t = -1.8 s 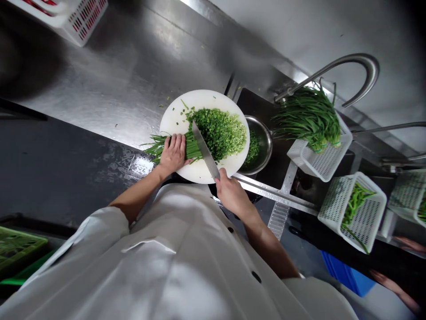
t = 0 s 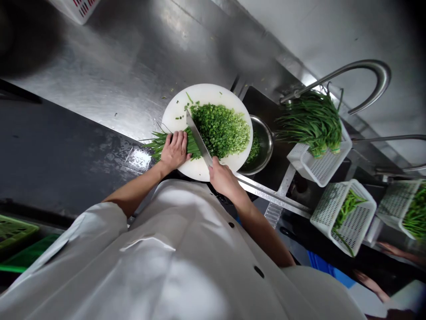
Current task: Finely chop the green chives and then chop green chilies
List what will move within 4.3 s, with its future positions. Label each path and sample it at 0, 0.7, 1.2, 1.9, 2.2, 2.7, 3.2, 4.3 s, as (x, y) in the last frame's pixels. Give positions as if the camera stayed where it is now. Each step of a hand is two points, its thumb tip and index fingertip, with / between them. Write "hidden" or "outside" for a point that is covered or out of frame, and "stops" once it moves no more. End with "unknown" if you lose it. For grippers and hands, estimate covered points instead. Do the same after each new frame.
steel cleaver with dark handle: (200, 141) (204, 147) (197, 132) (196, 143) (188, 127) (185, 133) (183, 134) (171, 139)
bunch of long green chives: (173, 144) (172, 142) (169, 143) (170, 144) (168, 145) (166, 149) (166, 149) (156, 152)
left hand: (190, 153)/(184, 132) (191, 153)/(182, 132) (192, 154)/(181, 132) (186, 151)/(177, 133) (186, 151)/(179, 134) (180, 145)/(182, 145) (180, 144)/(182, 144) (183, 155)/(176, 141)
right hand: (208, 168)/(209, 163) (215, 178)/(217, 170) (207, 163)/(209, 157) (209, 172)/(211, 165) (199, 157)/(202, 150) (199, 162)/(200, 158) (197, 166)/(199, 161) (186, 171)/(186, 168)

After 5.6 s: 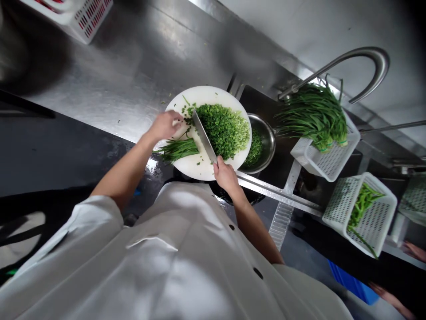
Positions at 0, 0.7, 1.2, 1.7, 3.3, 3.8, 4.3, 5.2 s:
steel cleaver with dark handle: (204, 138) (204, 138) (203, 137) (212, 130) (255, 154) (207, 154) (236, 144) (185, 140)
pile of chopped chives: (222, 130) (222, 130) (222, 130) (222, 130) (222, 130) (228, 127) (258, 127) hidden
left hand: (185, 126)/(184, 120) (185, 103)/(183, 98) (187, 141)/(187, 134) (184, 143)/(183, 139) (145, 182)/(142, 183) (201, 99)/(203, 96) (253, 100)/(249, 102) (271, 22)/(268, 53)
right hand: (214, 165)/(216, 161) (215, 164)/(215, 159) (214, 164)/(215, 158) (225, 162)/(225, 156) (260, 185)/(256, 184) (223, 177)/(219, 176) (248, 167)/(244, 167) (197, 159)/(193, 155)

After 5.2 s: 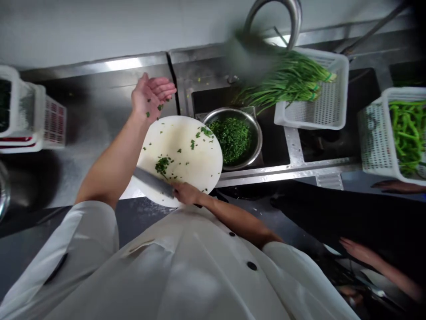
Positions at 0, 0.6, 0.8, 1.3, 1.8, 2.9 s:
steel cleaver with dark handle: (155, 183) (233, 132) (193, 179) (227, 131) (199, 178) (238, 129)
left hand: (146, 66)/(166, 83) (134, 154)/(139, 159) (115, 146)/(122, 160) (121, 144)/(127, 157) (124, 146)/(129, 156) (148, 169)/(146, 172)
right hand: (175, 193)/(172, 190) (232, 158)/(237, 158) (210, 199)/(210, 198) (232, 157)/(234, 157) (221, 193)/(220, 194) (235, 151)/(238, 148)

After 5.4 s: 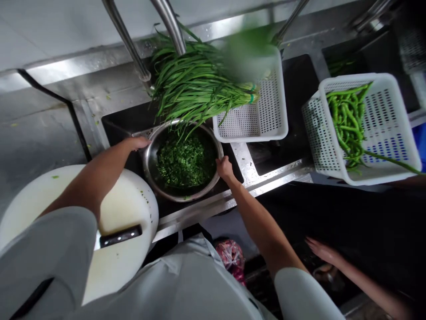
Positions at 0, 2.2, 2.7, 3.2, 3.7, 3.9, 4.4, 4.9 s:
round stainless steel bowl: (183, 161) hidden outside outside outside outside outside outside

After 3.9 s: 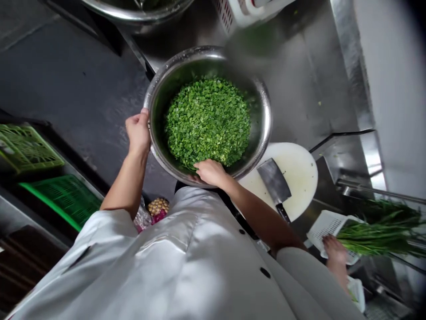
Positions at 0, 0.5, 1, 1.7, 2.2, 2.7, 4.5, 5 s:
round stainless steel bowl: (208, 117) (209, 113) (210, 114) (219, 113) (224, 117) (230, 122) (226, 113) (276, 55)
single long chive strand: hidden (191, 170) (209, 157) outside (276, 276) hidden hidden hidden
left hand: (145, 106)/(146, 125) (148, 103)/(149, 120) (149, 98)/(150, 119) (219, 143)/(223, 131) unknown
right hand: (197, 173)/(195, 174) (193, 168)/(191, 170) (206, 160)/(206, 162) outside (287, 284)/(284, 288) (268, 254)/(271, 259) (284, 142)/(271, 155) (340, 175)/(303, 179)

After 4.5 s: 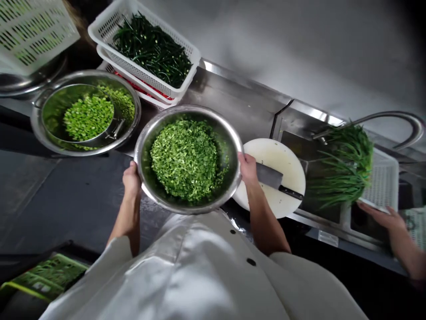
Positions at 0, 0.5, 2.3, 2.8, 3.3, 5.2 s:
round stainless steel bowl: (189, 159) (183, 137) (188, 168) (182, 141) (186, 155) (180, 162)
left hand: (132, 159)/(135, 169) (97, 172)/(104, 191) unknown
right hand: (234, 152)/(235, 163) (264, 158)/(256, 169) (260, 139)/(257, 150) (248, 138)/(249, 151) (227, 152)/(231, 159) (216, 154)/(213, 153)

